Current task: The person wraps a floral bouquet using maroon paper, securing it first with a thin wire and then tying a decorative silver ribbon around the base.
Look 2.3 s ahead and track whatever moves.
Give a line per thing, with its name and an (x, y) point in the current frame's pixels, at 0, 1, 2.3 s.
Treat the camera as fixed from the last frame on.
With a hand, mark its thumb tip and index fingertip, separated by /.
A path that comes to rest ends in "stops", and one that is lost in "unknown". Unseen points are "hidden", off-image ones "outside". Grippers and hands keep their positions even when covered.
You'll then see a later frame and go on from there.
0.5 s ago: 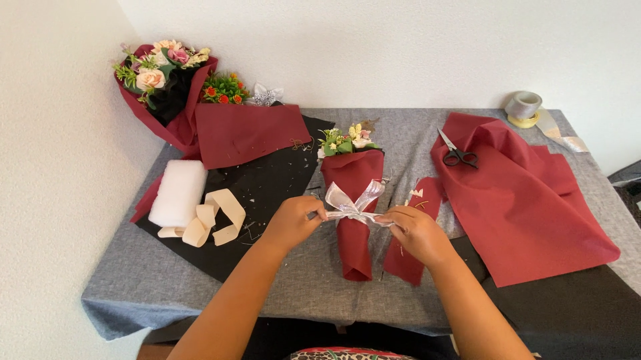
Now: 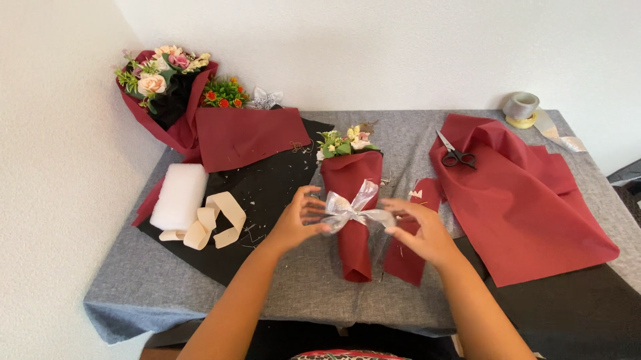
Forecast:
small bouquet wrapped in maroon paper: (353, 196) (343, 164) (352, 179)
silver ribbon bow: (354, 214) (358, 204) (354, 191)
left hand: (332, 230)/(317, 190) (358, 198)/(332, 163) (352, 178)/(342, 193)
right hand: (383, 228)/(381, 202) (368, 201)/(369, 191) (371, 182)/(373, 165)

